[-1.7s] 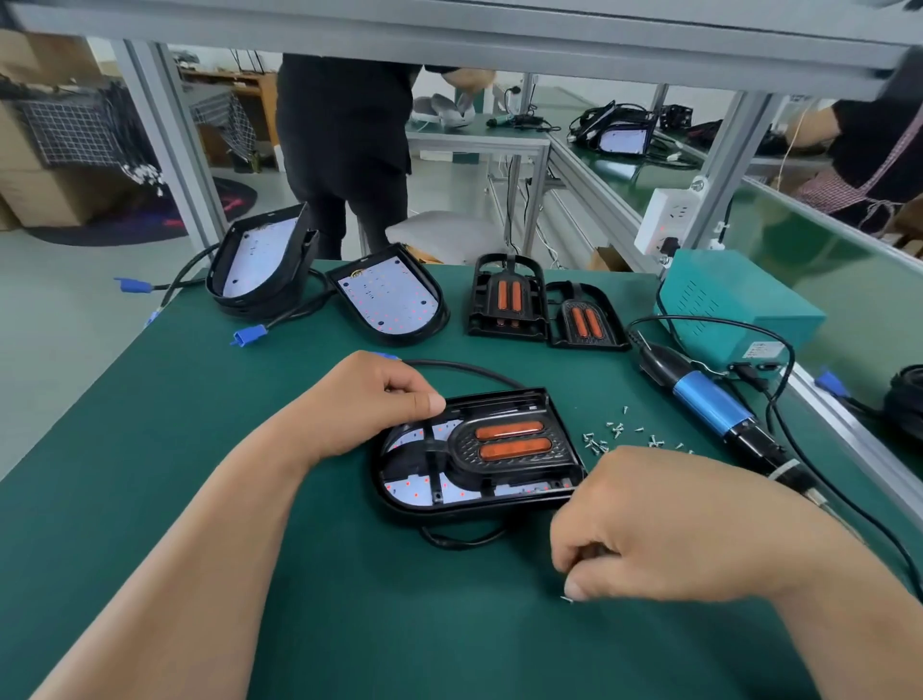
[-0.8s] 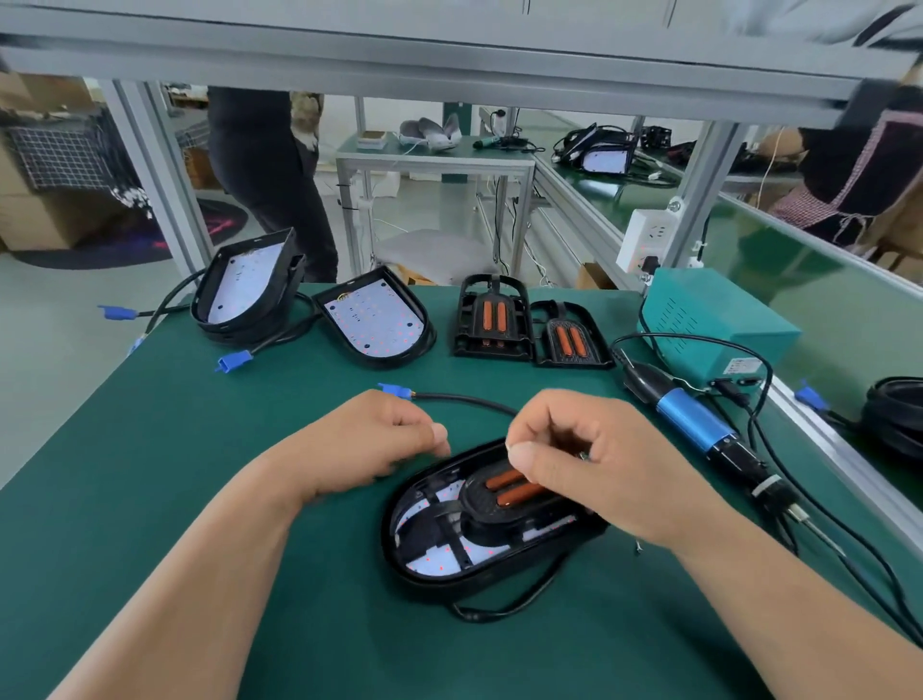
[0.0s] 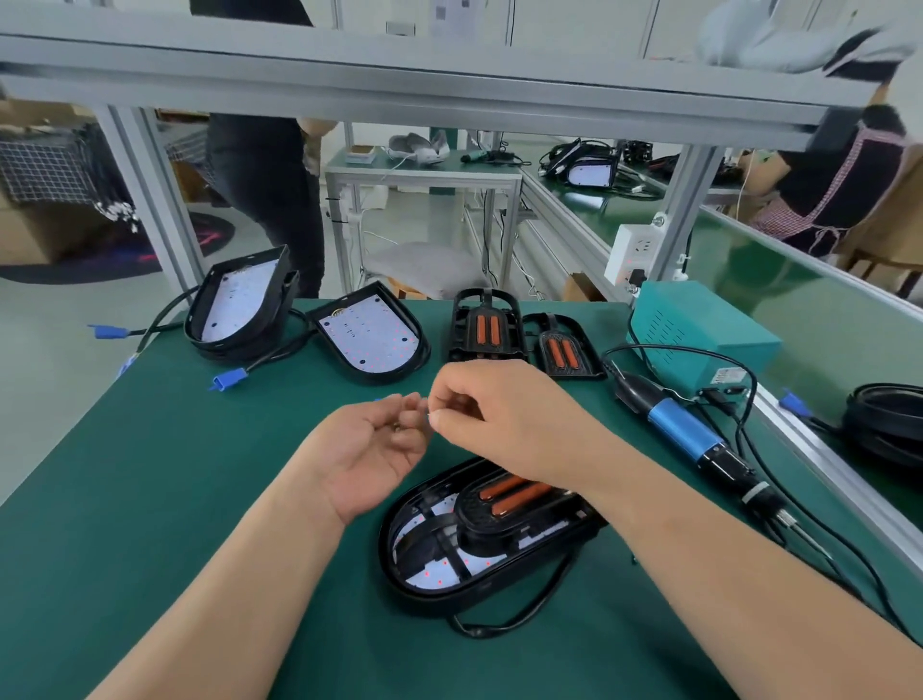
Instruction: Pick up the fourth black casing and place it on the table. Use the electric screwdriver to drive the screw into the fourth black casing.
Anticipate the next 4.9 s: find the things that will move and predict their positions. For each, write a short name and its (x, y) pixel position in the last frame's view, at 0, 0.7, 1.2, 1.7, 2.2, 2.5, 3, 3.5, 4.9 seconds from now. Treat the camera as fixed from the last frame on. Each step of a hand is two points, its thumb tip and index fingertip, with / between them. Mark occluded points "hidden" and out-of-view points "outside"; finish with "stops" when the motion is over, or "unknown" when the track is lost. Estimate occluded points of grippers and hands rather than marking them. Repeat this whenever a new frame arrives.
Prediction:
blue and black electric screwdriver: (687, 432) (687, 432) (678, 414) (685, 422) (699, 365) (717, 340) (607, 354) (615, 360) (615, 359)
left hand: (414, 406)/(422, 398) (435, 412)/(442, 416) (437, 421)/(441, 425) (442, 428)/(447, 436) (446, 421)/(447, 434) (452, 423)/(459, 432) (469, 438)/(475, 443) stops
right hand: (437, 416)/(445, 423) (449, 406)/(448, 398) (644, 430)/(680, 407) (660, 444)/(697, 413) (681, 357)/(671, 359) (687, 306)/(684, 312) (588, 308)/(592, 323) (600, 319)/(605, 331) (603, 316)/(609, 326)

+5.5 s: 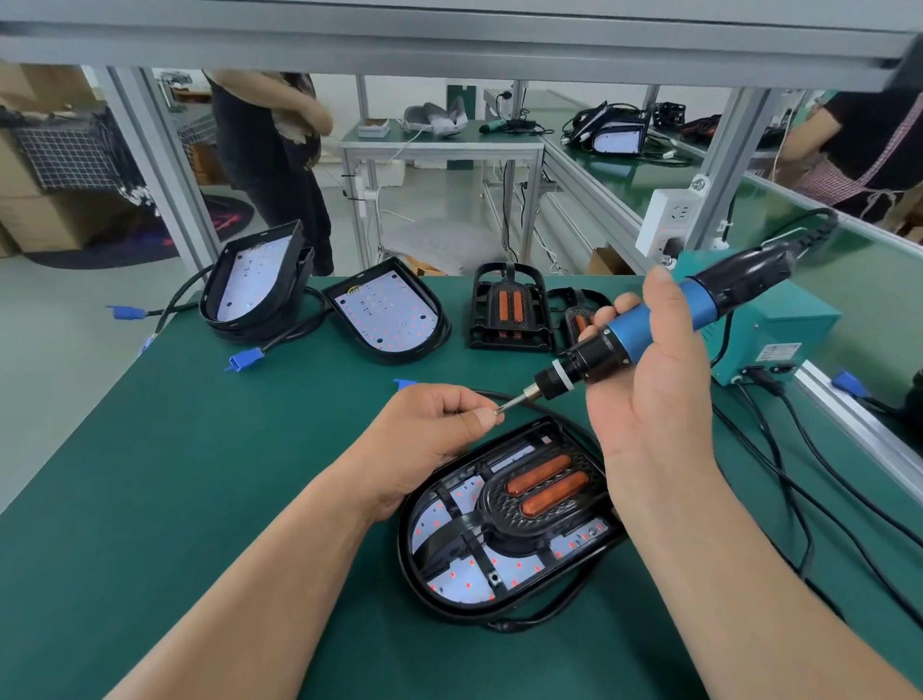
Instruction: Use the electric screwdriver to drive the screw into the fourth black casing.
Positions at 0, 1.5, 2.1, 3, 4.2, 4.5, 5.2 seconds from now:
blue and black electric screwdriver: (653, 320) (647, 345) (593, 349) (587, 347) (564, 357) (557, 343) (579, 337)
small silver screw: (499, 410) (485, 410) (449, 487) (460, 489) (433, 500) (439, 498) hidden
left hand: (494, 417)/(498, 425) (469, 431)/(491, 423) (438, 483)/(437, 489) (442, 479)/(436, 483) (446, 474)/(443, 478) stops
right hand: (644, 274)/(635, 288) (650, 291)/(631, 310) (569, 306)/(567, 309) (564, 313)/(558, 305) (513, 362)/(506, 316) (501, 347)/(508, 316) (533, 336)/(534, 292)

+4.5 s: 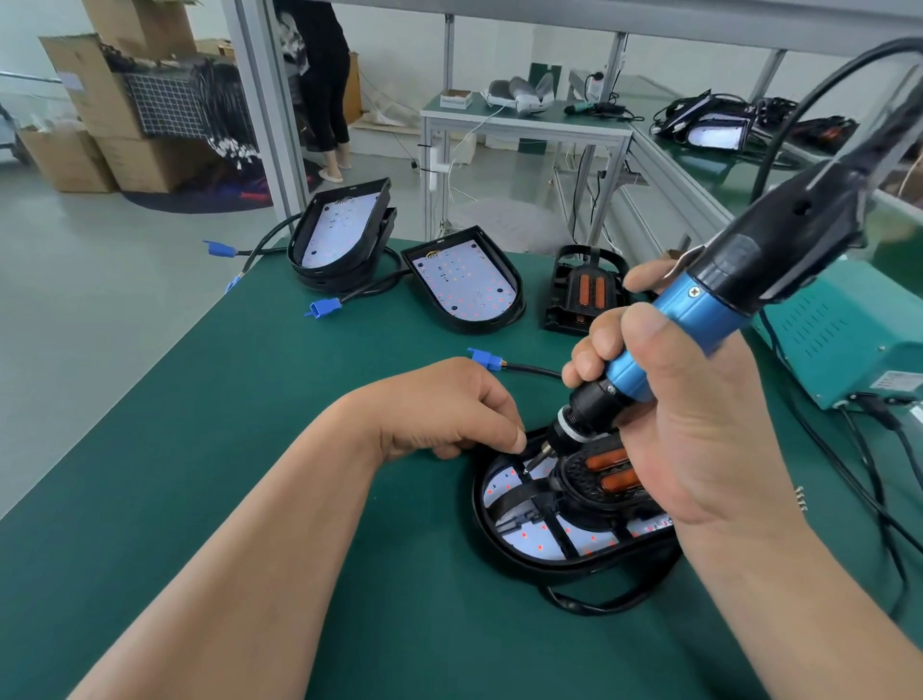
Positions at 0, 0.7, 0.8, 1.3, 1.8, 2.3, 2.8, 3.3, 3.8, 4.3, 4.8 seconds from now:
blue and black electric screwdriver: (685, 325) (713, 321) (724, 326) (732, 337) (742, 339) (753, 341) (756, 339) (747, 337) (741, 333) (747, 337) (733, 342)
small silver screw: hidden hidden hidden hidden hidden (538, 393) (537, 395) (538, 399) (541, 402) (538, 410) (573, 506)
left hand: (517, 450)/(507, 452) (516, 443)/(506, 452) (510, 417)/(514, 432) (521, 385)/(536, 402) (523, 374)/(513, 383) (522, 398)/(549, 394) (524, 400)/(545, 398) (524, 403)/(543, 400) (528, 402)/(543, 400) (515, 380)/(525, 402) (526, 446)/(522, 441)
right hand: (621, 321)/(628, 290) (659, 313)/(665, 267) (685, 299)/(686, 268) (710, 296)/(711, 279) (717, 300)/(723, 286) (748, 293)/(746, 291) (754, 290)/(746, 287) (733, 290)/(729, 289) (759, 282)/(724, 295) (771, 282)/(728, 298) (715, 294)/(688, 290)

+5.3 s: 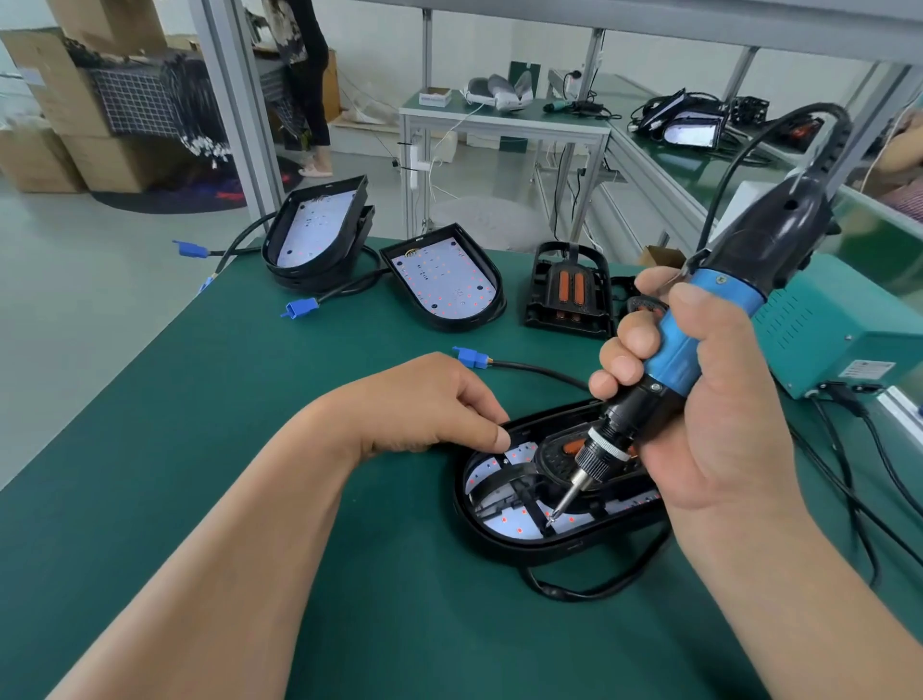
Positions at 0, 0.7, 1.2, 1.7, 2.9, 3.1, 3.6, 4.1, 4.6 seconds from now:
black casing with orange strips and cable: (562, 478) (561, 485) (563, 489) (554, 495) stops
blue and black electric screwdriver: (695, 332) (705, 337) (710, 345) (771, 315) (748, 338) (747, 337) (747, 335) (750, 328) (747, 323)
small silver screw: (552, 518) (546, 535) (553, 541) (517, 533) stops
small silver screw: hidden hidden hidden hidden hidden hidden hidden (514, 366) (536, 393)
left hand: (503, 442)/(501, 440) (520, 448)/(480, 447) (522, 448)/(480, 447) (491, 454)/(467, 453) (466, 354)/(474, 336) (479, 350)/(484, 350) (494, 364)/(517, 367) (510, 371)/(521, 373) (521, 401)/(541, 392)
right hand: (661, 295)/(637, 286) (660, 328)/(628, 294) (657, 347)/(620, 317) (735, 279)/(710, 257) (745, 286)/(729, 291) (742, 287)/(728, 291) (743, 286)/(729, 289) (776, 273)/(737, 288) (769, 274)/(738, 284)

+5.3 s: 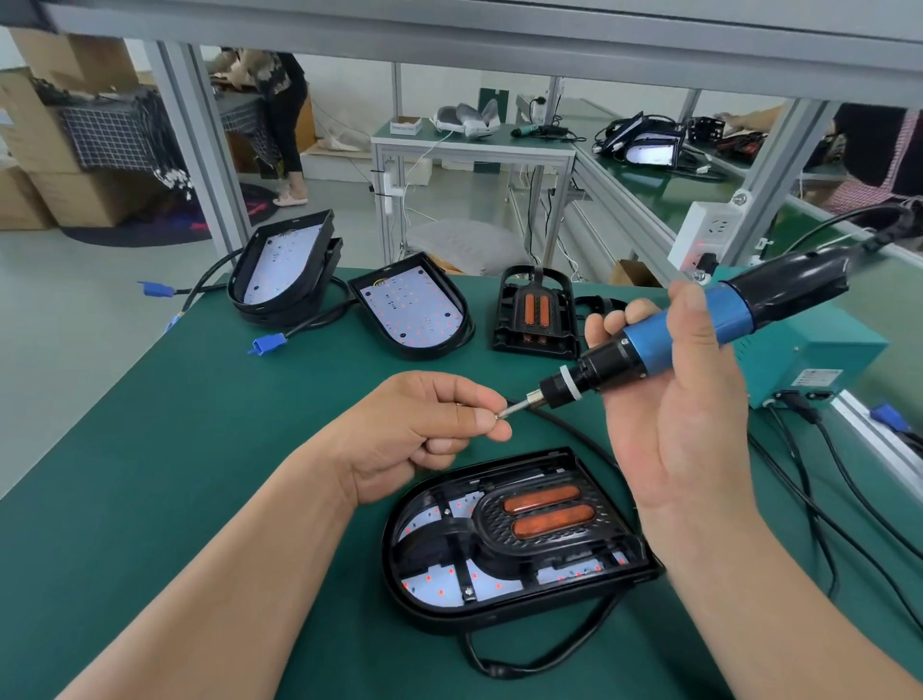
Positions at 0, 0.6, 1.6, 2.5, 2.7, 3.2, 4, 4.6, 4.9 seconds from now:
black casing with orange strips and cable: (512, 537) (512, 537) (507, 524) (510, 519) (510, 517) (512, 516) (521, 526) stops
blue and black electric screwdriver: (675, 333) (682, 349) (720, 334) (693, 322) (684, 323) (684, 326) (699, 342) (683, 349) (687, 348)
small silver screw: (499, 417) (500, 409) (559, 453) (551, 457) (549, 456) (551, 455) hidden hidden hidden
left hand: (489, 432)/(499, 417) (479, 393)/(486, 413) (500, 461)/(470, 468) (502, 461)/(472, 470) (499, 462)/(472, 472) (502, 462)/(475, 471) (456, 402)/(464, 405) (467, 385)/(465, 394) (481, 394)/(497, 406)
right hand: (677, 296)/(663, 304) (695, 305)/(670, 320) (704, 294)/(700, 290) (641, 310)/(646, 278) (623, 314)/(637, 285) (621, 322)/(630, 280) (687, 304)/(677, 289) (669, 313)/(662, 302) (672, 310)/(667, 301)

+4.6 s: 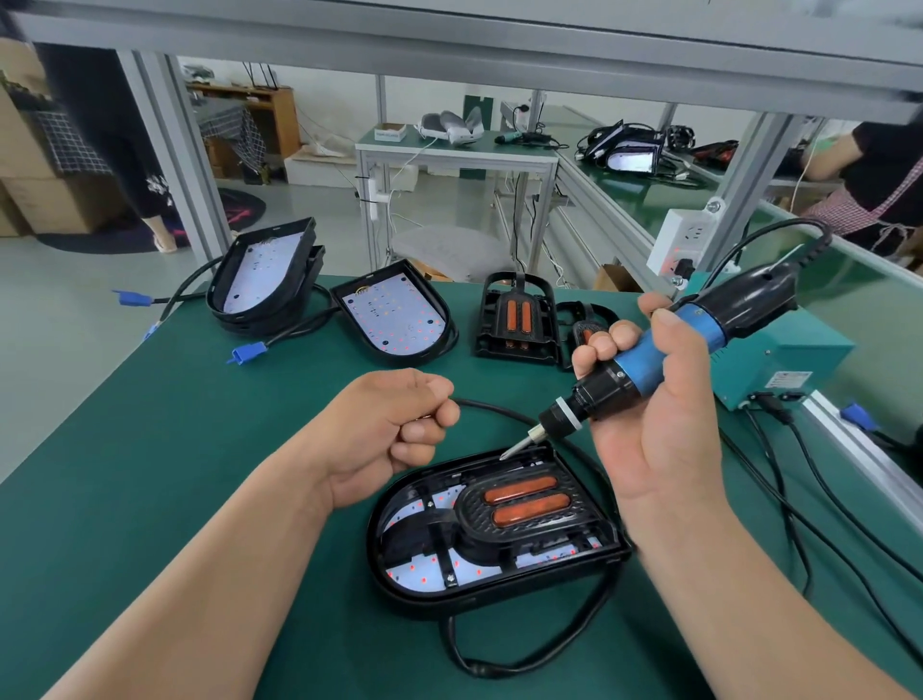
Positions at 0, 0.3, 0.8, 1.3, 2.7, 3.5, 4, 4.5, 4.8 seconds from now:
black casing with orange strips and cable: (493, 528) (493, 528) (493, 528) (493, 528) (493, 528) (493, 528) (493, 528) (493, 528) (508, 542)
blue and black electric screwdriver: (658, 354) (661, 353) (662, 351) (657, 352) (648, 336) (647, 342) (637, 339) (648, 354) (681, 345)
small silver screw: hidden hidden hidden (490, 426) (483, 426) (487, 415) (485, 414) (487, 406) (516, 404)
left hand: (449, 392)/(447, 401) (461, 401)/(478, 413) (454, 415)/(467, 409) (474, 431)/(486, 427) (473, 432)/(486, 425) (475, 427)/(482, 425) (474, 422)/(473, 433) (480, 411)/(484, 413) (497, 452)/(461, 477)
right hand: (644, 319)/(637, 308) (646, 316)/(642, 307) (667, 308)/(652, 322) (664, 309)/(648, 320) (649, 305)/(640, 293) (661, 315)/(647, 300) (642, 308)/(629, 310) (648, 317)/(628, 330) (687, 306)/(663, 318)

